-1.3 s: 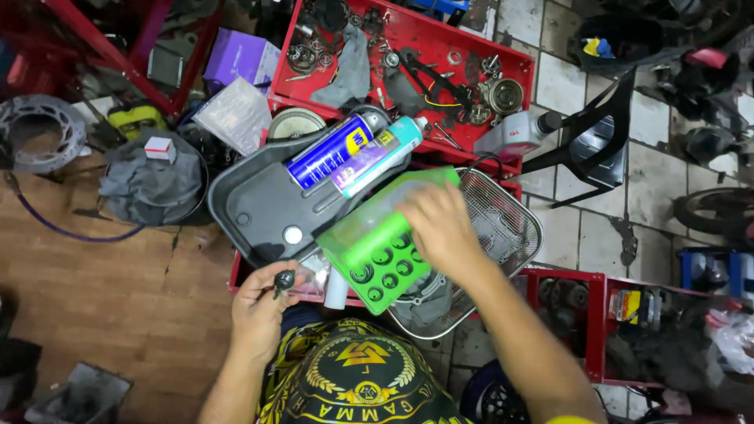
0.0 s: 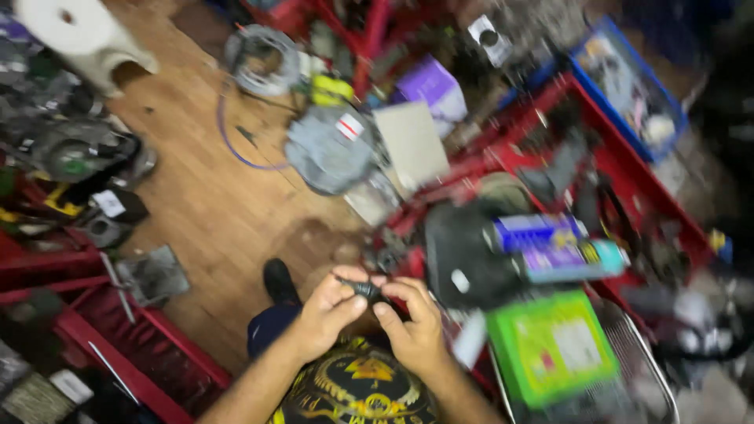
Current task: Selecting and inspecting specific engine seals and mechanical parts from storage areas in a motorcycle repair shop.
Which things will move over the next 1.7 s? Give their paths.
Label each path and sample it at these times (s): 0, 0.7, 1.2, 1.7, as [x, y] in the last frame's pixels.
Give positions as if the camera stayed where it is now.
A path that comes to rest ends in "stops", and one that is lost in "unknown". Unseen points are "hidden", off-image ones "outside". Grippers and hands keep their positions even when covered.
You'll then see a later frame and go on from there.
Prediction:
small black mechanical part: [364, 290] hidden hidden outside

